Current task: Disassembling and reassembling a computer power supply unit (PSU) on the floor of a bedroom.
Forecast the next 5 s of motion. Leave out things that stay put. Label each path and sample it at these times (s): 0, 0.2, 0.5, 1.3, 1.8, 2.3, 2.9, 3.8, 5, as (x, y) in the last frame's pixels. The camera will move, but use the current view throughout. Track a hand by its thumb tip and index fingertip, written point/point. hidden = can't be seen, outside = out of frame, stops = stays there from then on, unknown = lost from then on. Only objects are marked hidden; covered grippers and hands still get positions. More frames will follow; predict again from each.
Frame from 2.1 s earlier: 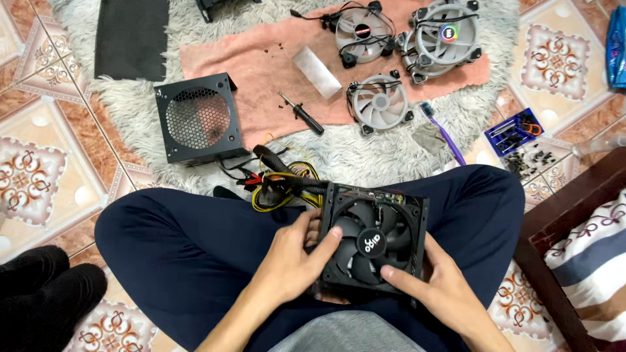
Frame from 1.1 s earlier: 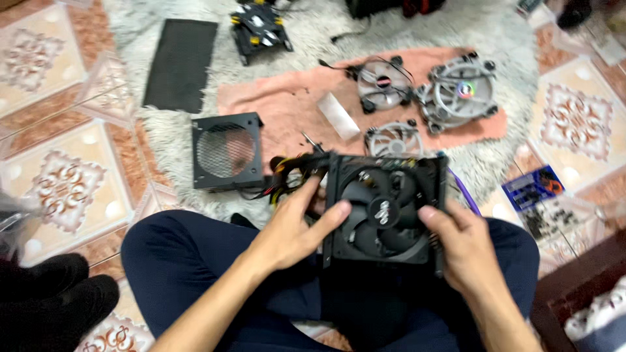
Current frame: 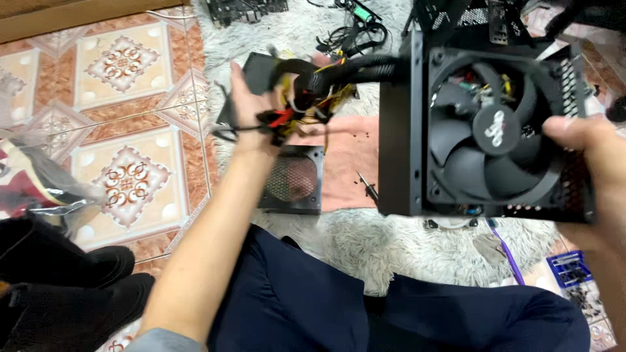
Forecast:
black power supply unit with cable bundle: (484, 132) (450, 176) (466, 199) (385, 232) (376, 242) (369, 248) stops
black Aigo cooling fan: (496, 130) (457, 175) (472, 201) (386, 230) (378, 244) (371, 247) stops
black metal cover with honeycomb grille: (291, 180) (291, 180) (291, 180) (291, 180) (291, 180) (291, 180) (295, 171) (336, 144) (375, 204)
left hand: (235, 60)/(278, 58) (255, 51)/(286, 62) (307, 55)/(312, 55) (244, 133)/(254, 139) (215, 216)/(216, 204) (163, 211)/(168, 219) (288, 143)/(271, 164) (305, 119)/(308, 116) (339, 180)/(349, 174)
right hand: (552, 122)/(534, 111) (498, 172)/(490, 185) (511, 199)/(496, 197) (410, 225)/(409, 227) (397, 237)/(393, 222) (405, 235)/(408, 224) (355, 178)/(350, 178) (410, 216)/(415, 214) (454, 234)/(457, 225)

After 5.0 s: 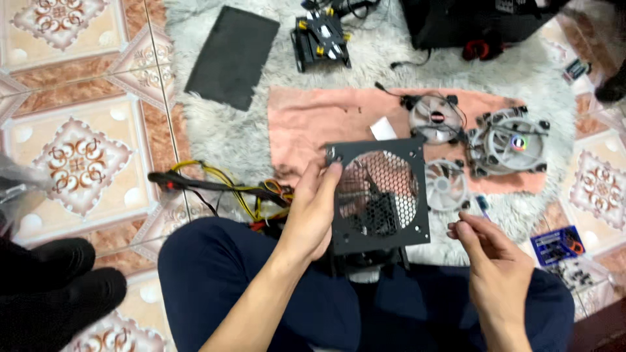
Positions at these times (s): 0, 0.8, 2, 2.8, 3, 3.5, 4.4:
black Aigo cooling fan: (370, 244) (370, 244) (370, 244) (368, 237) (367, 234) (365, 232) (372, 236)
black metal cover with honeycomb grille: (378, 195) (403, 268) (342, 244) (369, 247) (370, 242) (368, 242) (364, 233)
small metal screw: (453, 229) (384, 254) hidden (321, 209) (324, 205) (325, 208) (322, 200)
left hand: (336, 166)/(347, 159) (384, 268)/(387, 253) (293, 233)/(283, 234) (329, 214)/(318, 204) (335, 210)/(324, 199) (337, 213)/(323, 202) (326, 207)/(320, 200)
right hand: (460, 226)/(462, 215) (396, 267)/(394, 262) (421, 191)/(416, 188) (369, 206)/(362, 212) (366, 203)/(361, 202) (371, 200)/(364, 169) (379, 208)/(383, 165)

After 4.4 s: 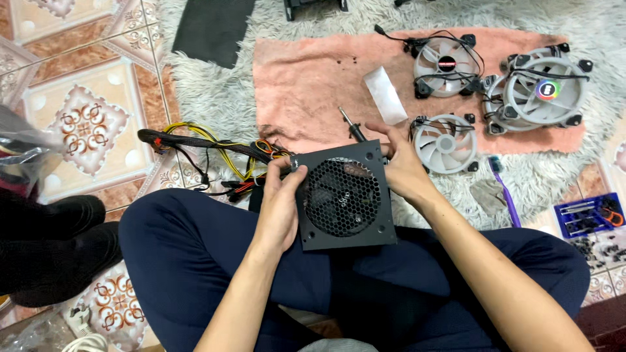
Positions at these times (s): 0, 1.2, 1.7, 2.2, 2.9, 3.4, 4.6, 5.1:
black metal cover with honeycomb grille: (343, 197) (358, 209) (356, 208) (355, 210) (354, 210) (354, 210) (362, 211) (353, 208)
small metal screw: (295, 162) (315, 171) (313, 171) (314, 175) (312, 174) (312, 173) (317, 173) (310, 170)
left hand: (299, 169)/(295, 162) (322, 180)/(317, 176) (320, 178)/(316, 167) (320, 185)/(317, 169) (318, 183)/(313, 172) (321, 182)/(316, 173) (318, 186)/(325, 178) (314, 178)/(317, 173)
right hand: (352, 170)/(364, 123) (374, 173)/(385, 135) (369, 174)/(383, 133) (366, 175)/(382, 134) (368, 174)/(385, 136) (368, 174)/(383, 137) (370, 175)/(381, 139) (362, 176)/(376, 141)

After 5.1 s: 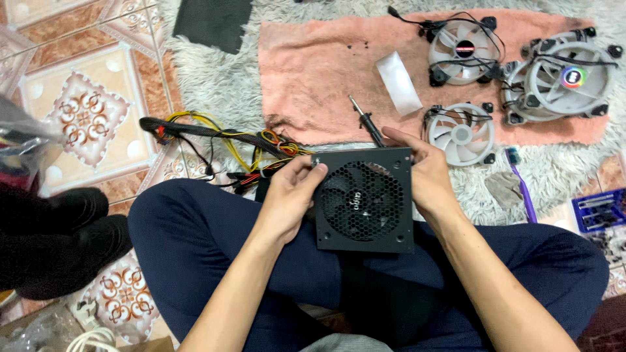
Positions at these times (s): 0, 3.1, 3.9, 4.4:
black Aigo cooling fan: (355, 200) (372, 229) (354, 196) (349, 185)
black metal cover with honeycomb grille: (363, 200) (370, 199) (355, 184) (353, 187)
small metal screw: (318, 160) (325, 178) (315, 147) (312, 146)
left hand: (323, 169)/(325, 164) (331, 176)/(315, 177) (320, 152)/(323, 149) (320, 153)/(321, 149)
right hand: (374, 168)/(387, 130) (407, 218)/(400, 211) (405, 178)/(384, 187) (397, 194)/(394, 187)

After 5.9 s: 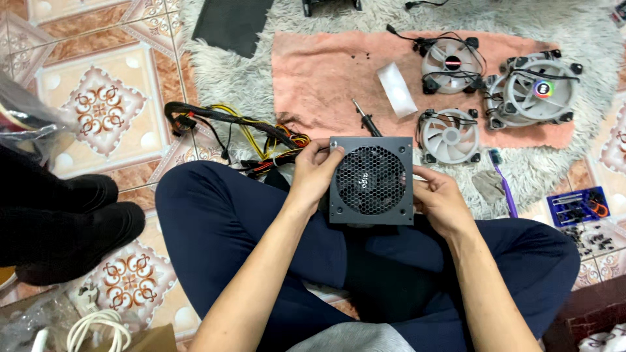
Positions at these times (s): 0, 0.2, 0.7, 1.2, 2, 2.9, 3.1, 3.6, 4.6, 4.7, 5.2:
black Aigo cooling fan: (366, 179) (365, 180) (365, 179) (365, 180) (366, 184) (372, 189) (375, 187) (396, 183) (354, 163) (353, 158) (362, 141)
black metal cover with honeycomb grille: (371, 181) (371, 180) (371, 180) (371, 181) (372, 180) (378, 185) (378, 183) (376, 186) (339, 169) (337, 167) (326, 164)
small metal screw: (335, 144) (335, 143) (339, 148) (335, 144) (334, 144) (341, 146) (341, 144) (338, 147) (289, 128) (285, 127) (280, 126)
left hand: (343, 149)/(339, 142) (343, 148)/(340, 142) (339, 153)/(336, 141) (341, 149)/(339, 143) (341, 150)/(340, 144) (350, 155)/(348, 153) (349, 150)/(346, 149) (344, 153)/(342, 150) (298, 134)/(298, 130) (297, 130)/(296, 129) (284, 131)/(283, 133)
right hand: (404, 184)/(401, 169) (402, 182)/(398, 169) (400, 179)/(396, 171) (399, 180)/(396, 172) (399, 178)/(392, 172) (396, 182)/(391, 180) (404, 174)/(399, 174) (418, 159)/(406, 148) (384, 171)/(397, 156) (388, 173)/(398, 159) (379, 171)/(381, 167)

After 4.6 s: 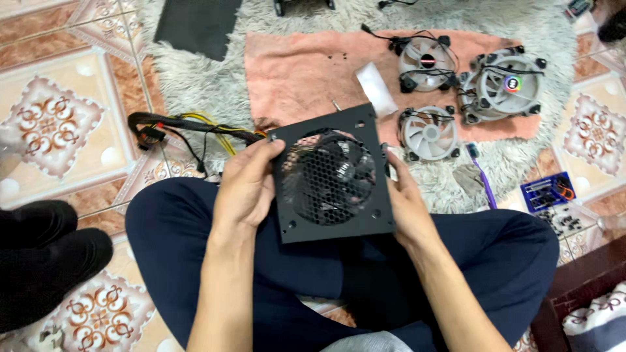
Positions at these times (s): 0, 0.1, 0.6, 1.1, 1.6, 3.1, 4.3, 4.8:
black Aigo cooling fan: (342, 168) (340, 163) (348, 145) (351, 148) (344, 150) (358, 181) (356, 183) (348, 183)
black metal cover with honeycomb grille: (330, 177) (327, 175) (315, 172) (307, 166) (312, 170) (313, 176) (354, 184) (350, 186)
small metal screw: (273, 137) (269, 136) (262, 135) (254, 131) (256, 135) (260, 134) (314, 148) (309, 150)
left hand: (284, 143)/(282, 138) (283, 139)/(280, 137) (267, 141)/(267, 143) (264, 139)/(263, 141) (263, 140)/(262, 146) (269, 139)/(267, 138) (328, 153)/(319, 148) (322, 154)/(311, 155)
right hand: (375, 176)/(384, 159) (378, 177)/(385, 161) (369, 176)/(369, 171) (361, 178)/(358, 177) (360, 184)/(357, 187) (389, 168)/(387, 146) (386, 170)/(376, 153) (386, 171)/(374, 155)

